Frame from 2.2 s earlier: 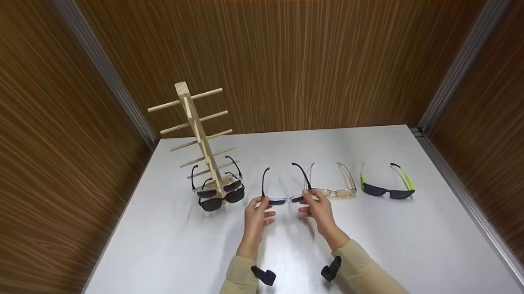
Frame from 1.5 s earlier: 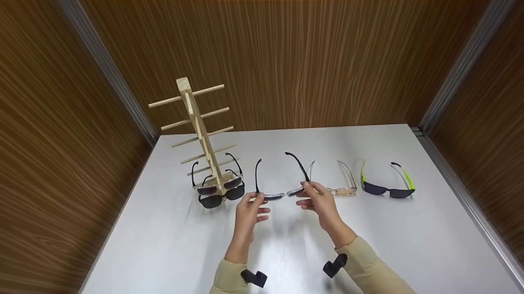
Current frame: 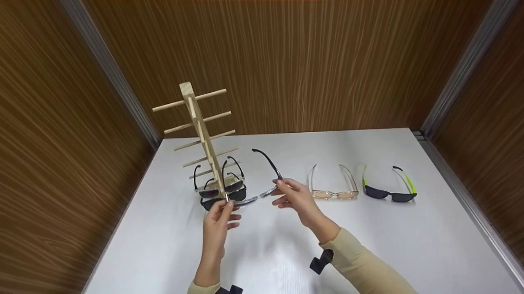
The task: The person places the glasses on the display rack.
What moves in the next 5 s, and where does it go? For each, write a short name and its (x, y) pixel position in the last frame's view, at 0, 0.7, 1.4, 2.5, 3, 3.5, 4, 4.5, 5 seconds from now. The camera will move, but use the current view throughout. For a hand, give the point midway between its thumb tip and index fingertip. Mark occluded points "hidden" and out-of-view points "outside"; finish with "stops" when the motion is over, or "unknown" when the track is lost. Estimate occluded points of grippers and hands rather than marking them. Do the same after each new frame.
blue-lens sunglasses with clear frame and black arms: (257, 198) (238, 191) (221, 185) (217, 177) stops
left hand: (237, 200) (217, 195) (201, 185) (198, 177) (197, 178) (195, 181) (199, 189) (209, 198) (220, 204)
right hand: (279, 180) (259, 173) (243, 168) (238, 164) (239, 164) (248, 167) (253, 171) (263, 177) (271, 183)

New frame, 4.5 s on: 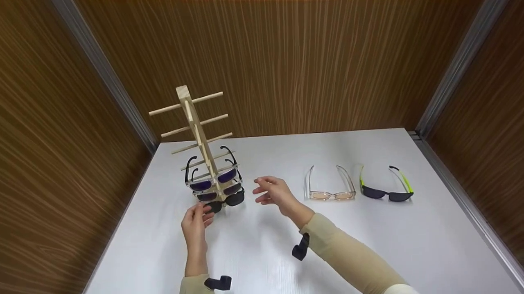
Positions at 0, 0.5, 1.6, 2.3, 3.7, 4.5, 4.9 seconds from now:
left hand: (207, 201) (218, 207) (243, 212) (261, 212) (299, 208) (309, 195) (312, 193)
right hand: (261, 179) (269, 185) (290, 196) (308, 201) (356, 203) (368, 197) (365, 195)

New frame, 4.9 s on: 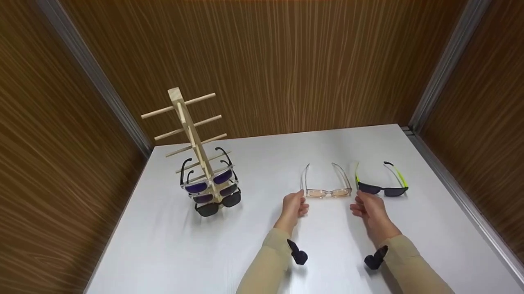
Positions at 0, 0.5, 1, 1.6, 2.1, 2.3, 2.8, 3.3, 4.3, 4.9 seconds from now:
clear glasses with peach lenses: (328, 193) (328, 192) (328, 193) (326, 193) (323, 195) (322, 197) (318, 200) (314, 201) (304, 202) (293, 200)
left hand: (308, 191) (309, 189) (312, 188) (310, 188) (307, 189) (306, 192) (302, 194) (297, 195) (285, 198) (274, 199)
right hand: (361, 191) (355, 189) (352, 188) (350, 188) (348, 189) (346, 193) (343, 195) (339, 195) (329, 192) (319, 190)

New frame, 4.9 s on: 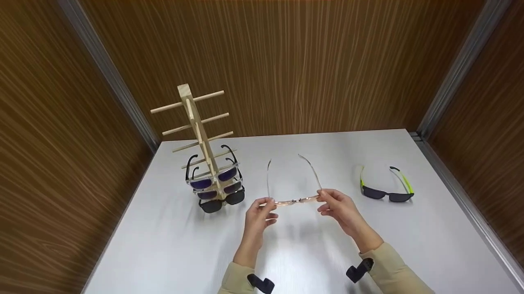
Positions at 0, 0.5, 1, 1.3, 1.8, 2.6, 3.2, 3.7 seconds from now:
clear glasses with peach lenses: (296, 201) (291, 200) (285, 194) (280, 191) (267, 185) (243, 181) (221, 175) (212, 166)
left hand: (277, 199) (271, 199) (264, 194) (258, 192) (243, 187) (219, 182) (198, 176) (189, 166)
right hand: (323, 192) (318, 189) (312, 183) (306, 178) (294, 171) (270, 165) (251, 159) (242, 151)

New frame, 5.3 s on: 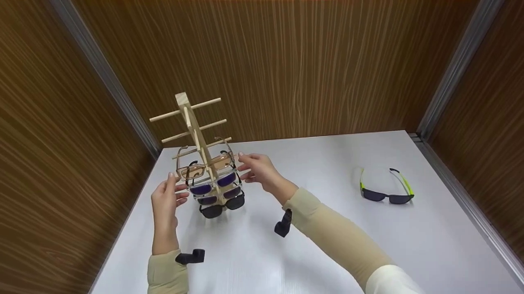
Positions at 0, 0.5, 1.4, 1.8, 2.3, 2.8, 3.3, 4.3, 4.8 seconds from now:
left hand: (181, 174) (183, 185) (206, 197) (221, 201) (234, 205) (243, 211) (257, 214) (282, 219) (295, 221)
right hand: (243, 156) (250, 164) (267, 177) (278, 182) (288, 190) (299, 196) (310, 202) (338, 211) (351, 217)

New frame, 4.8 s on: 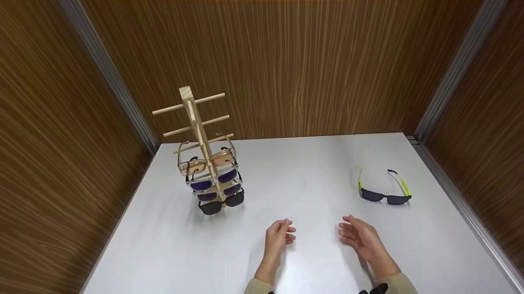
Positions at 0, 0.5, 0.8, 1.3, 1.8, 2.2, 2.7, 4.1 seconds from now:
left hand: (295, 219) (314, 221) (324, 219) (332, 213) (343, 209) (349, 204) (352, 198) (363, 186)
right hand: (350, 216) (366, 212) (376, 211) (390, 207) (404, 207) (409, 203) (416, 200) (412, 196)

